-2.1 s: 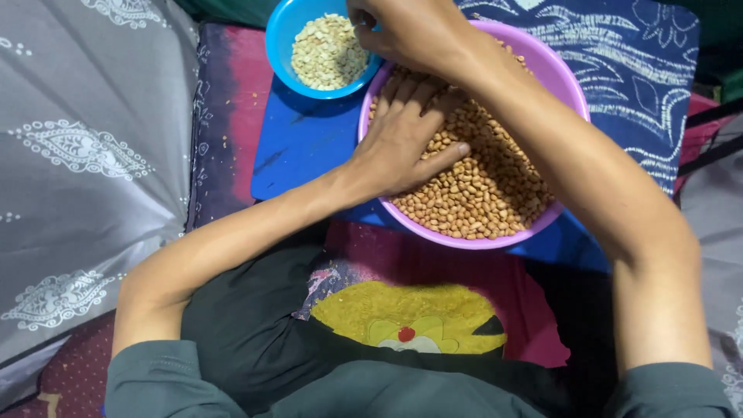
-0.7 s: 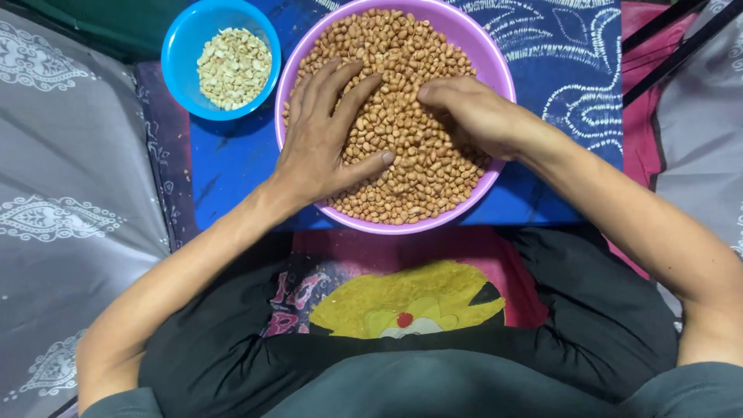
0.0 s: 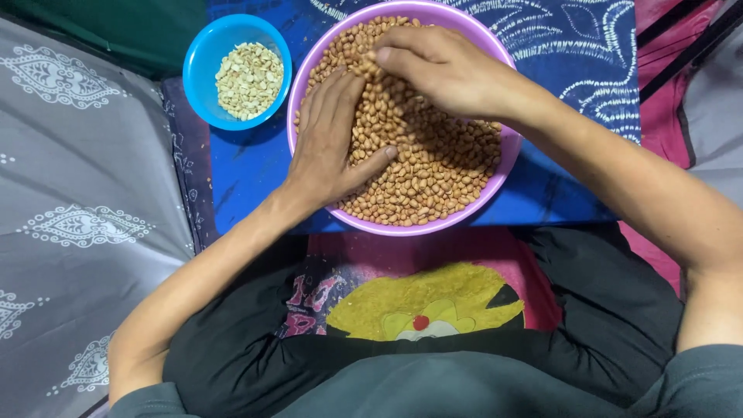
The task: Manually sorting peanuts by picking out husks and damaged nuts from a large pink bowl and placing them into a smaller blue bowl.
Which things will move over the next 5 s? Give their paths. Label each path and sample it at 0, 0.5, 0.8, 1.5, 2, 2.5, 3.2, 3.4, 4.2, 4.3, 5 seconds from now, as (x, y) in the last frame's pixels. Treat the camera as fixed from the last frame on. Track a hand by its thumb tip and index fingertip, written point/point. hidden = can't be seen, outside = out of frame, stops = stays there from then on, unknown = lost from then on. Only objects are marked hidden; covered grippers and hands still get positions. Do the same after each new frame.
left hand: (393, 147)/(363, 74) (392, 148)/(376, 79) (400, 162)/(396, 128) (393, 160)/(380, 144) (393, 149)/(386, 136) (409, 129)/(410, 116) (417, 125)/(410, 118) (414, 124)/(410, 114) (254, 57)/(253, 50) (298, 69)/(292, 55) (382, 128)/(373, 80)
right hand: (387, 54)/(385, 71) (457, 87)/(433, 82) (454, 120)/(436, 109) (415, 107)/(417, 107) (437, 94)/(442, 92) (448, 87)/(448, 81) (444, 86)/(448, 87) (441, 93)/(443, 90) (444, 87)/(439, 82) (443, 88)/(439, 84) (370, 54)/(365, 46)

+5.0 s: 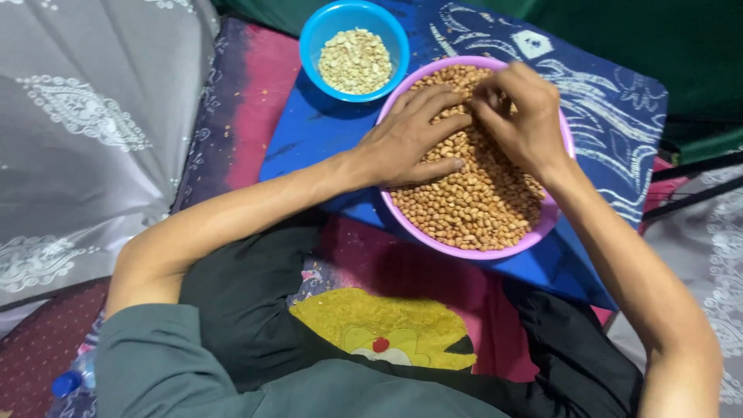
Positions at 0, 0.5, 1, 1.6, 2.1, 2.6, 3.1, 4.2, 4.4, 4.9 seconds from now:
left hand: (460, 162)/(466, 121) (449, 163)/(443, 135) (454, 161)/(468, 116) (462, 158)/(481, 114) (445, 163)/(459, 122) (444, 169)/(417, 157) (459, 167)/(465, 128) (469, 169)/(487, 124) (465, 169)/(481, 125) (460, 166)/(453, 137)
right hand: (474, 100)/(477, 93) (343, 40)/(334, 30) (513, 108)/(504, 98) (495, 132)/(495, 125) (483, 121)/(484, 112) (345, 49)/(345, 43) (492, 98)/(488, 92) (529, 139)/(534, 134) (521, 126)/(527, 117) (355, 45)/(360, 44)

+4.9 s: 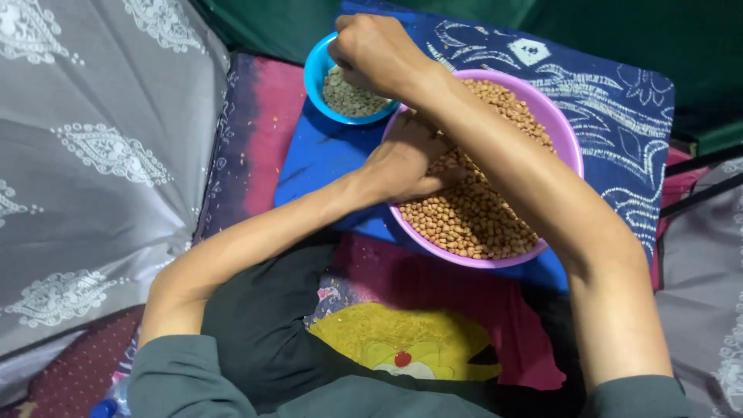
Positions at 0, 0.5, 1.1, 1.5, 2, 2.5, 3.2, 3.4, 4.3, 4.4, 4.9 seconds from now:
left hand: (457, 174)/(450, 147) (461, 171)/(450, 145) (494, 145)/(499, 135) (492, 145)/(491, 139) (493, 149)/(497, 138) (492, 151)/(494, 145) (442, 95)/(438, 90) (368, 89)/(359, 87) (475, 159)/(484, 141) (472, 158)/(479, 142) (468, 158)/(477, 140)
right hand: (353, 66)/(357, 65) (441, 80)/(447, 77) (527, 153)/(526, 147) (511, 158)/(512, 149) (509, 157)/(510, 152) (510, 156)/(512, 151) (515, 145)/(518, 143) (518, 147)/(520, 144) stops

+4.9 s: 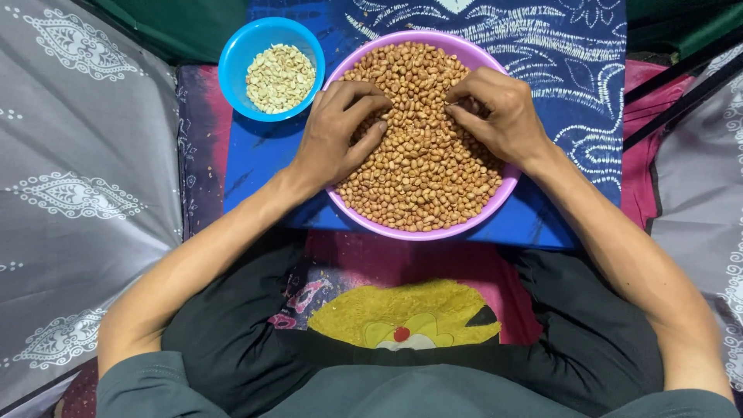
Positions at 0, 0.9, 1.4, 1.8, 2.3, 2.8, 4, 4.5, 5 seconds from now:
left hand: (382, 126)/(387, 104) (380, 127)/(385, 106) (380, 125)/(385, 106) (389, 130)/(389, 104) (388, 134)/(372, 123) (381, 128)/(382, 89) (401, 126)/(402, 76) stops
right hand: (452, 104)/(448, 100) (450, 101)/(453, 98) (453, 103)/(447, 94) (423, 82)/(419, 77) (269, 64)/(263, 63) (435, 66)/(426, 60) (445, 69)/(426, 87) (457, 101)/(428, 83) (458, 116)/(419, 81)

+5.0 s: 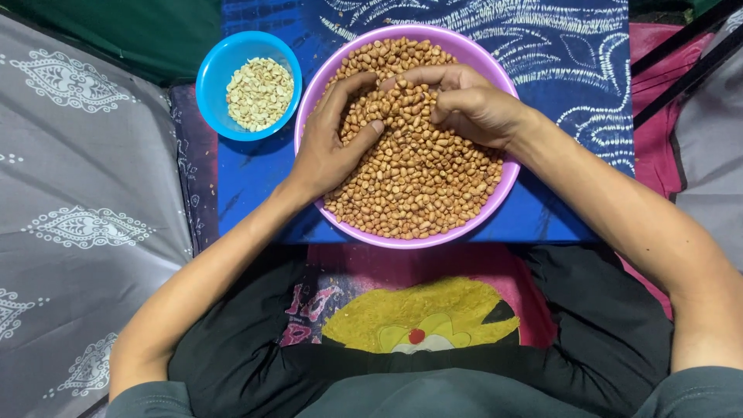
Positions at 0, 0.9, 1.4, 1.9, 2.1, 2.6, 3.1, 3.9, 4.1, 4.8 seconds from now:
handful of brown peanuts: (404, 102) (417, 99) (421, 101) (432, 101) (434, 102) (425, 99) (429, 109) hidden hidden hidden
left hand: (379, 129)/(372, 79) (402, 143)/(409, 125) (403, 135)/(396, 131) (402, 126)/(402, 124) (409, 119)/(406, 114) (280, 88)/(274, 83) (257, 93)/(252, 82) (398, 224)/(396, 129) (399, 209)/(397, 124) (370, 154)/(386, 104)
right hand: (440, 116)/(396, 84) (429, 121)/(395, 85) (443, 82)/(395, 77) (449, 73)/(405, 73) (448, 73)/(403, 72) (447, 71)/(395, 76) (457, 77)/(401, 78) (424, 177)/(447, 91) (400, 204)/(423, 101) (450, 125)/(434, 102)

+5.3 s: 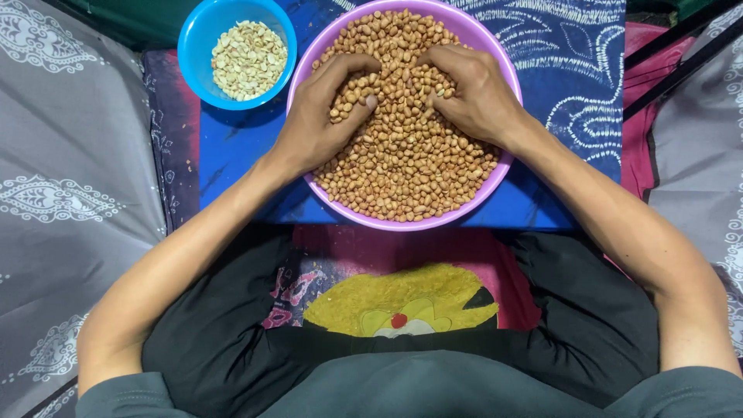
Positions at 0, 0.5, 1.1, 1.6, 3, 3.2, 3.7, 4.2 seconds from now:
pale split peanut: (447, 92) (447, 92) (432, 74) (415, 54) hidden hidden hidden hidden
left hand: (371, 105)/(376, 68) (397, 119)/(397, 83) (439, 90)/(439, 91) (415, 66)/(417, 54) (398, 79)/(402, 71) (400, 84)/(402, 76) (379, 56)/(375, 56) (253, 54)/(250, 41)

